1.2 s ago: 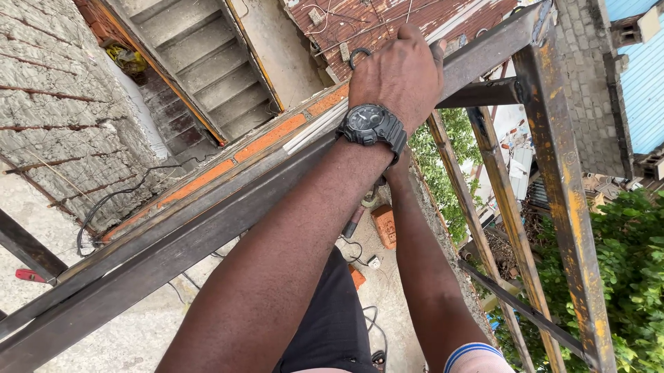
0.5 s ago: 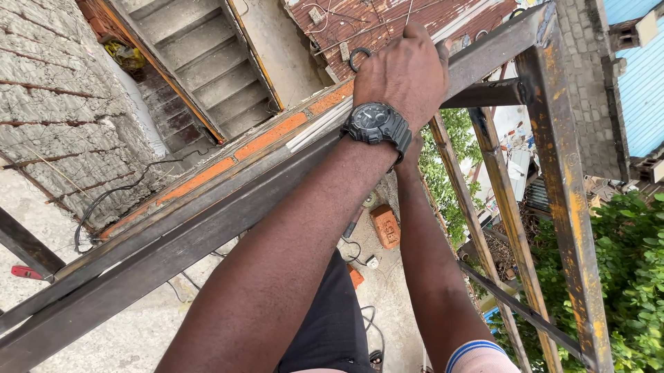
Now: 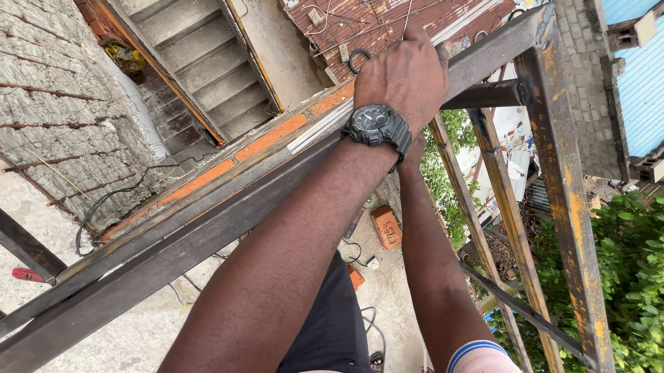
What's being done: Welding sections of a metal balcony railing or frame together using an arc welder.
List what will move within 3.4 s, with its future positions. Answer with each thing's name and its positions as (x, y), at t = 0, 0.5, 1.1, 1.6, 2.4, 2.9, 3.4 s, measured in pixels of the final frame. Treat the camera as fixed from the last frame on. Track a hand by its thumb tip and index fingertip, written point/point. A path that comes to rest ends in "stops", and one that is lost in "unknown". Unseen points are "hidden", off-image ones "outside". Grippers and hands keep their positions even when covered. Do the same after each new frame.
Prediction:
black welding electrode holder: hidden hidden hidden hidden hidden (354, 213) (396, 216)
left hand: (442, 46)/(410, 53) (445, 41)/(413, 47) (444, 44)/(413, 53) (443, 47)/(410, 50) (442, 47)/(409, 53) (446, 52)/(415, 55) (425, 50)/(400, 54)
right hand: (395, 126)/(399, 120) (396, 122)/(399, 117) (395, 134)/(395, 126) (410, 127)/(401, 122) (398, 137)/(397, 132) (344, 221)/(357, 200) (397, 226)/(407, 206)

